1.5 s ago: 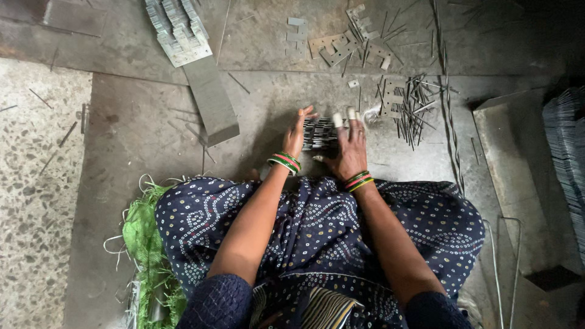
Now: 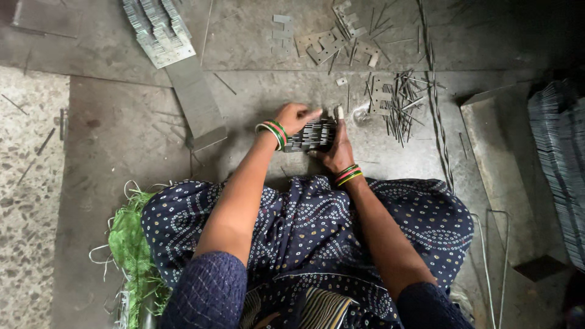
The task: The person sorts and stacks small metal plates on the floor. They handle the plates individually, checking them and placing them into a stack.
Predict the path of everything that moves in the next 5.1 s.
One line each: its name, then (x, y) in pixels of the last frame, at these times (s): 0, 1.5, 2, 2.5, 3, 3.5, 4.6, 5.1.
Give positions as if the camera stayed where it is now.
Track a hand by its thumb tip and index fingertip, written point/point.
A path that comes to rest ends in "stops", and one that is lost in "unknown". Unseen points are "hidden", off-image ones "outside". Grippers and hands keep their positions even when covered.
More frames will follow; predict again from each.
stack of E-shaped metal plates: (311, 135) (314, 140) (312, 145) (309, 142) (309, 142) (321, 140) (295, 118) (186, 76)
left hand: (318, 115)/(309, 119) (287, 110)/(302, 103) (289, 110)/(305, 102) (287, 105)/(303, 100) (287, 109)/(300, 101) (316, 161)/(321, 124) (305, 127)/(295, 121) (193, 99)/(174, 68)
right hand: (310, 152)/(339, 110) (314, 155)/(335, 117) (306, 157)/(340, 116) (311, 161)/(332, 119) (306, 165)/(329, 126) (317, 155)/(338, 121) (409, 155)/(426, 136) (420, 154)/(442, 140)

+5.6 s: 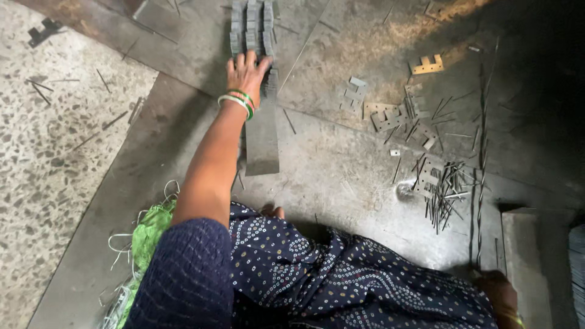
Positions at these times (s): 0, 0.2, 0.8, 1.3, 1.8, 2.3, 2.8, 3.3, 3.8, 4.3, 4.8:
stack of E-shaped metal plates: (261, 80) (248, 76) stops
long twisted metal rod: (482, 169) (484, 166) (391, 131) (256, 61) (264, 39) (326, 57) (379, 110) (348, 130) (348, 133) (338, 104) (343, 70)
left hand: (252, 92)/(266, 60) (276, 113)/(264, 68) (314, 149)/(301, 129) (317, 144)/(306, 130) (320, 147)/(311, 132) (321, 149)/(313, 133) (323, 153)/(314, 137) stops
right hand: (472, 270)/(489, 266) (484, 271)/(497, 267) (458, 171)/(458, 149) (352, 104)/(339, 88) (360, 84)/(349, 67) (425, 93)/(414, 81) (498, 176)/(496, 158) (481, 194)/(480, 173) (477, 190)/(474, 171) (453, 162)/(449, 145) (439, 131)/(433, 110)

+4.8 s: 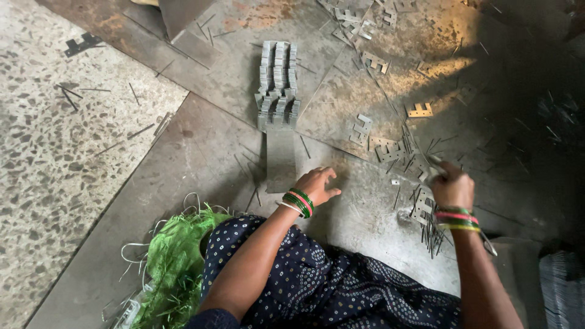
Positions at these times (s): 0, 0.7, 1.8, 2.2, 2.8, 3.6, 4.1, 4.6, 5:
long twisted metal rod: (402, 123) (352, 90) (337, 14) (354, 47) (351, 66) (334, 83) (408, 159) (370, 77) (361, 55)
right hand: (441, 180)/(436, 161) (385, 152)/(382, 137) (350, 40)/(351, 36) (383, 101)/(380, 93) (376, 111)/(372, 98) (383, 146)/(376, 132) (441, 228)/(438, 210) (396, 138)/(395, 125) (389, 100)/(384, 90)

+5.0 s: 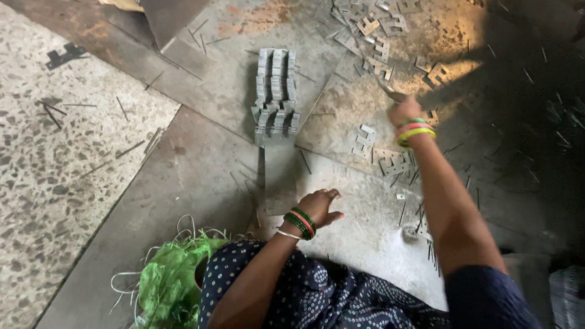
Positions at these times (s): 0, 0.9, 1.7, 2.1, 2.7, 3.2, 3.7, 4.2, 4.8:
long twisted metal rod: (366, 59) (430, 115) (456, 177) (434, 179) (486, 228) (437, 87) (456, 173) (461, 160) (455, 147)
right hand: (396, 107)/(390, 97) (459, 183)/(448, 173) (509, 279)/(506, 263) (481, 266)/(479, 249) outside (456, 161)/(455, 146) (501, 272)/(494, 252) (485, 238)/(488, 225) (469, 221)/(471, 208)

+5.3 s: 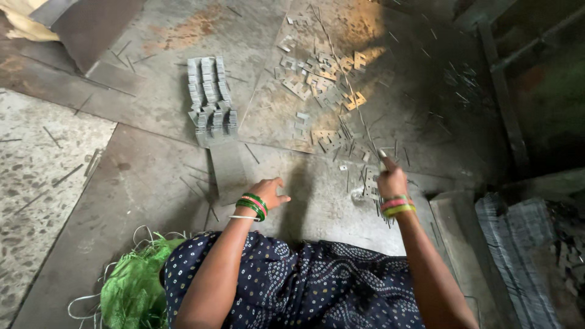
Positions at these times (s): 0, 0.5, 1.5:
long twisted metal rod: (355, 101) (368, 157) (435, 244)
right hand: (385, 173)/(381, 156) (422, 249)/(419, 234) outside/(499, 309)

